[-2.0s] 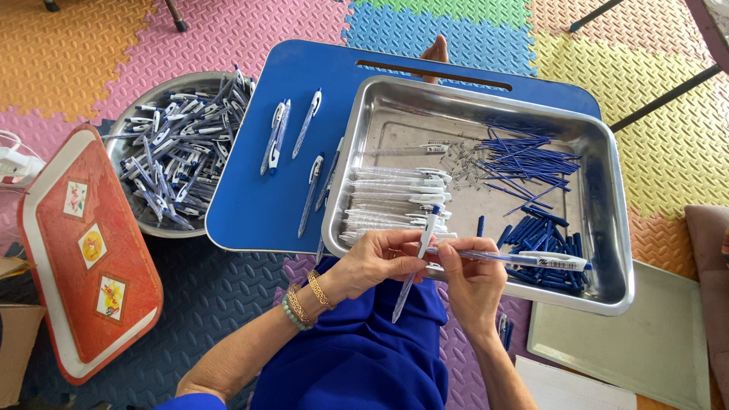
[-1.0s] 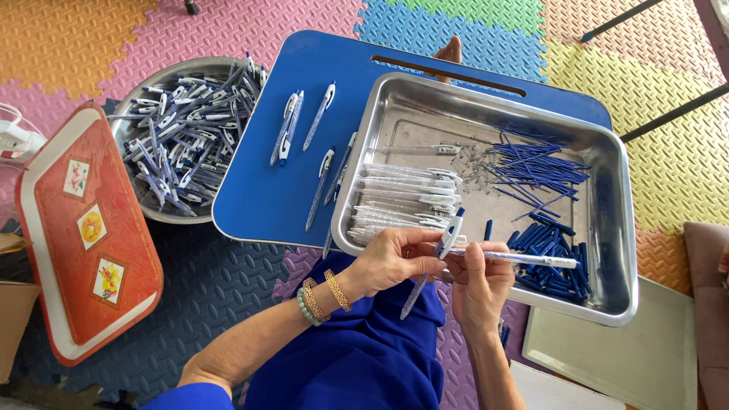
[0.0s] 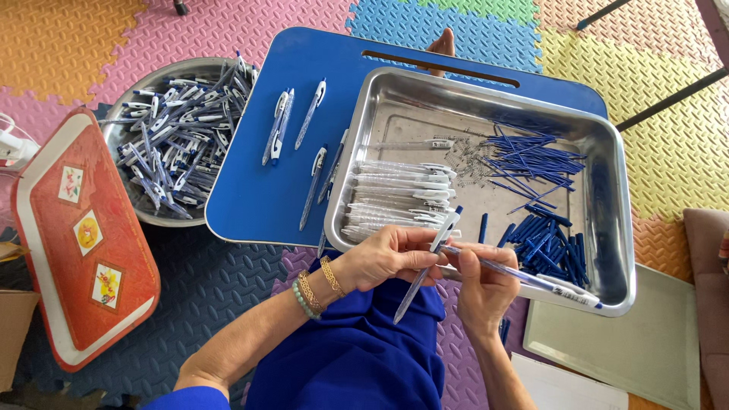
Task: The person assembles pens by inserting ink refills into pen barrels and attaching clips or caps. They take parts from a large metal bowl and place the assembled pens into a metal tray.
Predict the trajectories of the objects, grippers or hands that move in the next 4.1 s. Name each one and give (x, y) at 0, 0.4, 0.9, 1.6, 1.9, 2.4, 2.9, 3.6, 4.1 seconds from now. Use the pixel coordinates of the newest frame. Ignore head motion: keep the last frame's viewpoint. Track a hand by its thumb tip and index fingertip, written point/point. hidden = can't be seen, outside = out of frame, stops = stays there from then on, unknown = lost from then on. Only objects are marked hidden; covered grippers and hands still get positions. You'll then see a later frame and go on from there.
blue and white pen: (522, 277) (522, 281) (485, 325) (554, 184) (642, 190) (569, 178) (598, 141) (602, 133) (611, 159)
clear pen with white clip: (428, 263) (429, 262) (426, 260) (430, 244) (423, 244) (442, 218) (451, 157) (407, 159) (408, 161)
thin blue ink refill: hidden hidden hidden hidden (502, 217) (502, 207) (535, 205) hidden hidden
left hand: (438, 260)/(452, 239) (440, 263)/(453, 237) (442, 259)/(448, 228) (446, 250)/(466, 227) (443, 253)/(461, 236) (457, 228)/(479, 219) (461, 156)/(461, 157) (412, 167)/(425, 154) (368, 131)/(389, 127)
right hand: (466, 250)/(475, 252) (456, 250)/(469, 252) (436, 254)/(445, 264) (522, 197)/(502, 214) (607, 193)/(591, 210) (536, 193)/(522, 197) (569, 152)/(561, 156) (582, 144)/(583, 144) (577, 172)/(563, 174)

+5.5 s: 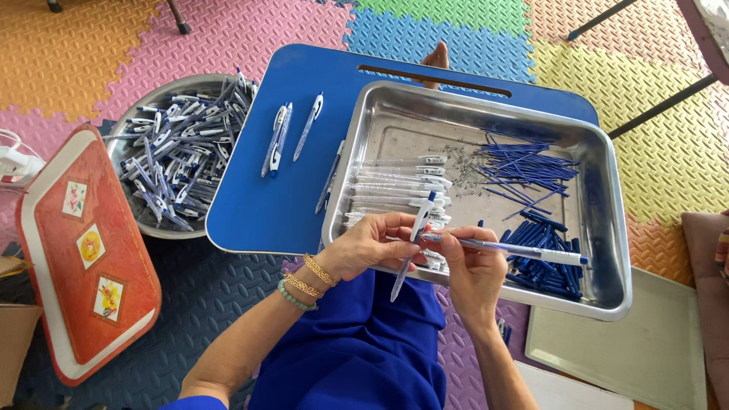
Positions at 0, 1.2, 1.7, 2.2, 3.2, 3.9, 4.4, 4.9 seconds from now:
blue and white pen: (507, 248) (552, 224) (569, 151) (574, 209) (582, 137) (630, 177) (587, 209) (577, 227)
clear pen with white clip: (412, 246) (416, 248) (432, 267) (432, 271) (465, 171) (404, 163) hidden hidden
clear pen with white clip: hidden hidden hidden hidden hidden hidden (328, 170) (302, 173)
left hand: (419, 251)/(432, 224) (428, 248)/(439, 227) (441, 267)/(464, 226) (443, 268)/(472, 225) (480, 186)/(473, 172) (344, 129)/(349, 122) (317, 184)/(317, 177) (293, 187)/(302, 181)
right hand: (444, 235)/(452, 233) (497, 200)/(471, 212) (539, 160)/(524, 168) (564, 226)/(562, 236) (557, 149)/(545, 155) (608, 185)/(573, 194) (578, 204)/(546, 218) (557, 219)/(529, 230)

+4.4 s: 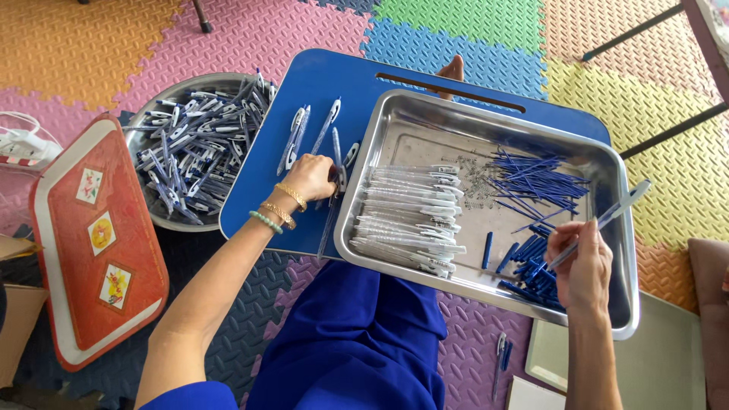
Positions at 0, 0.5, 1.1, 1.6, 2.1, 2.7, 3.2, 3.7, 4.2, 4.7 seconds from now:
blue and white pen: (599, 224) (589, 241) (463, 215) (507, 266) (505, 274) (492, 317) (525, 219) (611, 197) (597, 220) (617, 168)
clear pen with white clip: (342, 171) (317, 173) (399, 245) (412, 261) (415, 264) (414, 266) (426, 274) (429, 284) (439, 269) (437, 188)
left hand: (330, 184)/(330, 177) (307, 185)/(316, 180) (381, 267)/(400, 239) (418, 267)/(431, 244) (419, 271)/(438, 248) (428, 269)/(435, 245) (442, 276)/(459, 259) (442, 290)/(465, 262) (453, 271)/(475, 246) (453, 189)/(464, 190)
right hand: (590, 219)/(557, 231) (569, 233)/(540, 242) (436, 222)/(424, 209) (444, 256)/(455, 253) (443, 258)/(454, 255) (426, 258)/(438, 266) (476, 229)/(463, 221) (582, 205)/(558, 212) (560, 231)/(555, 230) (585, 175)/(571, 180)

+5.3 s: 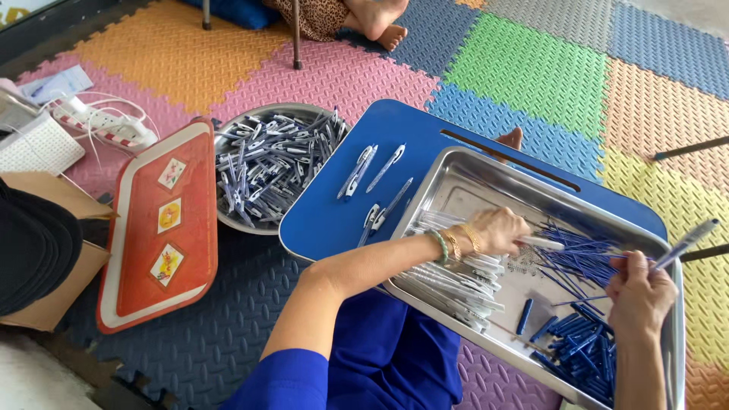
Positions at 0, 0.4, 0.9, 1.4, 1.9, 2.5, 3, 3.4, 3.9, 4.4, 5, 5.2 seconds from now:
blue and white pen: (674, 253) (662, 245) (706, 282) (657, 303) (579, 314) (540, 304) (513, 346) (570, 289) (653, 262) (705, 306) (584, 256) (640, 262)
clear pen with white clip: (513, 237) (509, 227) (467, 220) hidden hidden hidden hidden hidden hidden hidden hidden hidden
clear pen with white clip: (367, 230) (367, 230) (367, 230) (364, 217) (419, 257) (448, 282) (444, 288) (454, 292) (468, 323) (471, 336) (479, 299) (482, 271)
thin blue ink refill: hidden hidden hidden hidden hidden hidden hidden hidden (537, 290) (546, 315) (543, 279) hidden
left hand: (520, 255)/(515, 246) (524, 238)/(528, 227) (433, 207)/(446, 199) (357, 221)/(362, 214) (424, 262)/(439, 247) (451, 289)/(472, 270) (455, 290)/(470, 279) (465, 297)/(481, 280) (477, 326)/(510, 297) (483, 340)/(525, 317) (496, 300)/(532, 281) (502, 275)/(523, 255)
right hand: (631, 252)/(625, 259) (627, 244)/(618, 248) (665, 278)/(653, 274) (645, 296)/(610, 302) (514, 290)/(526, 293) (476, 280)/(487, 280) (458, 286)/(470, 289) (541, 263)/(518, 260) (619, 263)/(602, 267) (680, 299)/(662, 295) (564, 264)/(548, 272) (620, 261)/(609, 268)

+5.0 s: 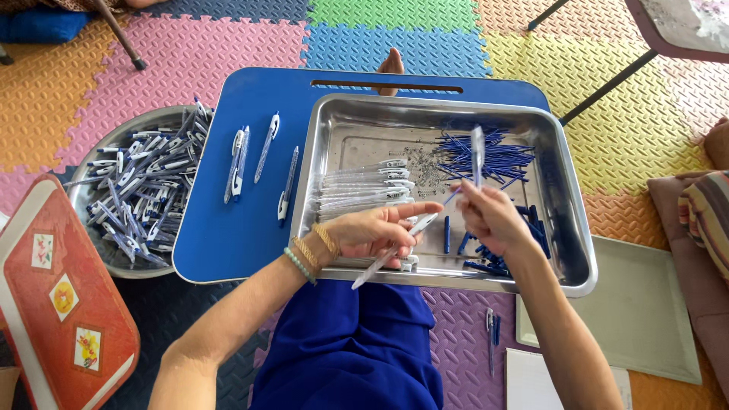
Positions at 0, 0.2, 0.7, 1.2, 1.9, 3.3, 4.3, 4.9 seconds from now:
blue and white pen: (477, 163) (526, 146) (532, 120) (538, 133) (540, 193) (465, 237) (491, 220) (526, 165)
clear pen with white clip: (395, 251) (393, 219) (424, 159) (377, 178) (367, 174) hidden hidden hidden
clear pen with white clip: (288, 186) (288, 186) (288, 186) (288, 186) (280, 176) (379, 256) (385, 260) (396, 292)
left hand: (412, 243)/(439, 209) (412, 215)/(427, 185) (437, 171)/(440, 161) (396, 191)/(399, 177) (284, 173)/(283, 173) (384, 257)/(391, 230) (389, 260)/(401, 233) (404, 290)/(428, 245)
right hand: (463, 178)/(454, 190) (511, 151)/(504, 162) (507, 137)/(500, 146) (522, 150)/(526, 152) (531, 193)/(509, 212) (403, 237)/(409, 234) (439, 214)/(425, 201) (512, 170)/(500, 177)

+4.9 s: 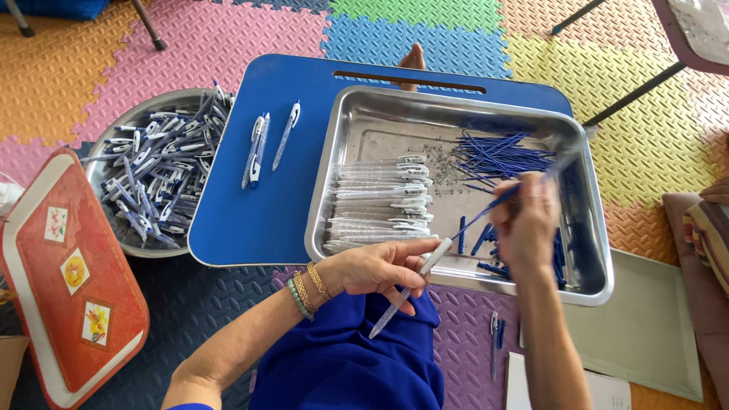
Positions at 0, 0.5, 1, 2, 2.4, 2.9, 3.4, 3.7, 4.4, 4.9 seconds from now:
blue and white pen: (555, 169) (587, 197) (589, 196) (579, 125) (573, 124) (582, 155) (545, 200) (508, 211) (491, 228) (446, 305)
clear pen with white clip: (411, 287) (416, 293) (417, 273) (431, 159) (407, 164) (387, 161) hidden hidden hidden hidden
clear pen with white clip: (286, 136) (286, 136) (286, 136) (286, 136) (286, 136) (291, 128) (307, 149) (332, 187) (391, 232) (394, 243)
thin blue ink refill: (469, 224) (491, 240) (496, 239) hidden hidden hidden hidden hidden hidden hidden
left hand: (421, 285)/(447, 242) (430, 290)/(464, 251) (456, 263)/(475, 245) (439, 153)/(440, 151) (421, 164)/(425, 165) (307, 138)/(297, 127) (311, 171)/(309, 138) (344, 193)/(353, 175) (405, 243)/(412, 203) (408, 245)/(409, 212)
right hand: (539, 172)/(526, 179) (563, 206)/(559, 205) (564, 204)/(559, 202) (550, 137)/(538, 144) (544, 134)/(535, 141) (557, 171)/(541, 180) (523, 192)/(497, 206) (435, 211)/(442, 205) (420, 220)/(430, 214) (402, 245)/(408, 249)

